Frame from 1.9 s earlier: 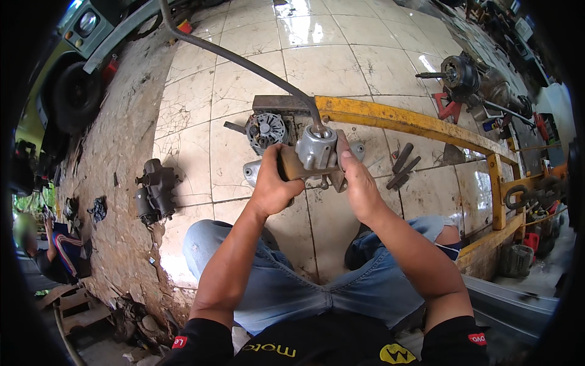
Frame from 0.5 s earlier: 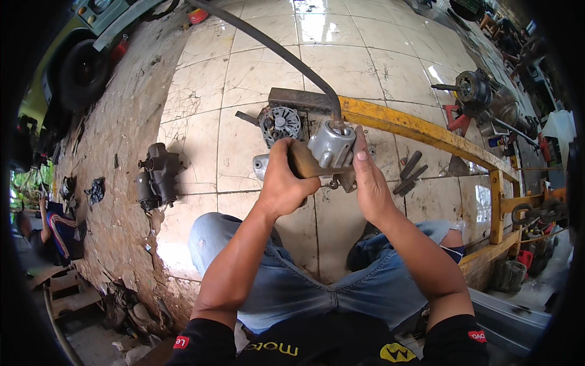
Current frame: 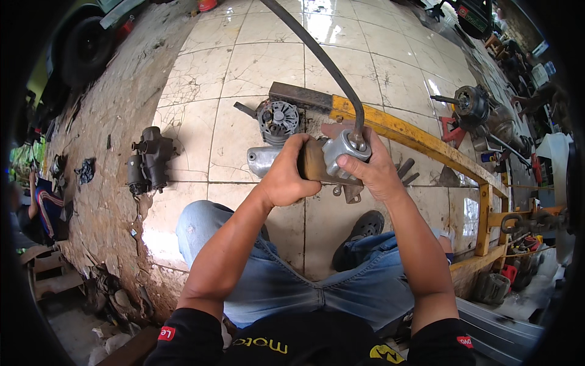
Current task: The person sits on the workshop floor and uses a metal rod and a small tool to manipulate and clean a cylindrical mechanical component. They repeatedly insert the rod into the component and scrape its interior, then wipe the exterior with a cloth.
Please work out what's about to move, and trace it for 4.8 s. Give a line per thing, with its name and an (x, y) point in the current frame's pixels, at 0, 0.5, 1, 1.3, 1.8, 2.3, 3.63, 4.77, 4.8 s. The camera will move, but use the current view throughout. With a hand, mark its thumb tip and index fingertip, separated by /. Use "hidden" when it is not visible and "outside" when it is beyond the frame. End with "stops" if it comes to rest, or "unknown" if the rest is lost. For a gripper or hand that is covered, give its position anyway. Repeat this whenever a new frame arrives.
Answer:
gear shift lever with bent rod and cylindrical housing: (347, 151) (347, 163) (286, 175) (283, 172) (284, 196) (293, 202) (290, 190) (284, 172) (283, 172)
brown piece of sandpaper: (335, 131) (319, 145) (307, 156) (299, 148) (305, 161) (309, 172) (288, 165) (295, 151) (295, 150)
left hand: (316, 182)/(307, 139) (267, 77)/(295, 80) (200, 101)/(224, 113) (216, 91)/(246, 120) (267, 132)/(284, 163) (272, 142)/(286, 177) (237, 116)/(259, 145) (199, 103)/(229, 115) (201, 103)/(232, 116)
right hand: (339, 155)/(342, 129) (331, 173)/(347, 146) (303, 203)/(312, 160) (298, 190)/(304, 151) (312, 208)/(291, 170) (312, 211)/(290, 171) (311, 211)/(299, 163) (313, 196)/(300, 159) (314, 195)/(300, 159)

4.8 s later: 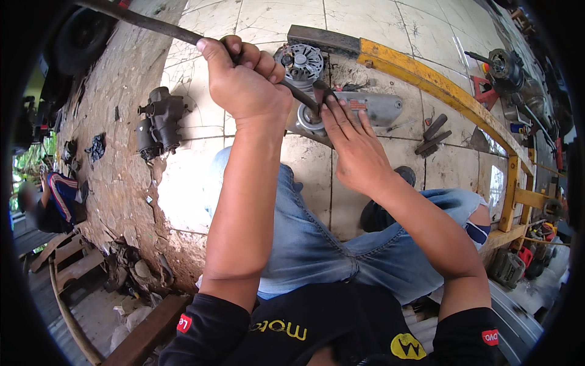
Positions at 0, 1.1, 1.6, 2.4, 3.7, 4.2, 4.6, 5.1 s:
gear shift lever with bent rod and cylindrical housing: (311, 116) (317, 133) (310, 115) (299, 71) (310, 107) (331, 130) (329, 135) (322, 141)
brown piece of sandpaper: (322, 92) (336, 99) (351, 133) (356, 173) stops
small metal socket wrench: (400, 139) (400, 139) (400, 139) (397, 129) (358, 117) (370, 142) (384, 138) (342, 101)
left hand: (199, 41)/(240, 50) (237, 31)/(276, 49) (267, 21)/(290, 46) (236, 30)/(265, 48) (313, 27)/(323, 51) (337, 86)/(327, 90) (342, 95)/(334, 93) (341, 102)/(336, 98)
right hand: (345, 146)/(329, 103) (352, 149)/(339, 113) (360, 142)/(356, 139) (396, 131)/(400, 141) (358, 96)/(355, 100) (363, 132)/(362, 135) (385, 125)/(380, 132) (336, 107)/(339, 114)

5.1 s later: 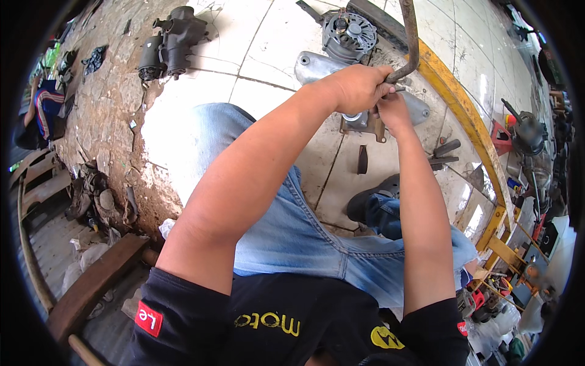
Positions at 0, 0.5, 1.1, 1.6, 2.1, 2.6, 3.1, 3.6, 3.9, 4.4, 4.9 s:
gear shift lever with bent rod and cylindrical housing: (355, 119) (359, 120) (363, 124) (366, 126) (369, 127) (369, 128) (368, 129) (369, 129) (373, 125) (375, 130) (372, 132)
small metal socket wrench: (395, 90) (410, 104) (404, 115) (403, 123) (368, 146) (372, 148) (410, 137) (387, 164) (386, 156) (407, 146) (404, 153)
left hand: (393, 89)/(385, 83) (390, 92)/(384, 84) (398, 96)/(389, 89) (404, 99)/(391, 93) (406, 99)/(397, 93) (408, 102)/(397, 95) (406, 101)/(398, 94) (401, 99)/(392, 91) (391, 93)/(384, 85) (370, 85)/(362, 80) (373, 90)/(365, 85)
right hand: (371, 91)/(369, 98) (395, 103)/(393, 106) (388, 109)/(384, 110) (390, 120)/(386, 114) (363, 141)/(362, 132) (374, 143)/(373, 135) (392, 131)/(389, 128) (372, 149)/(372, 144) (368, 147)/(368, 142) (384, 133)/(384, 127) (380, 141)/(377, 136)

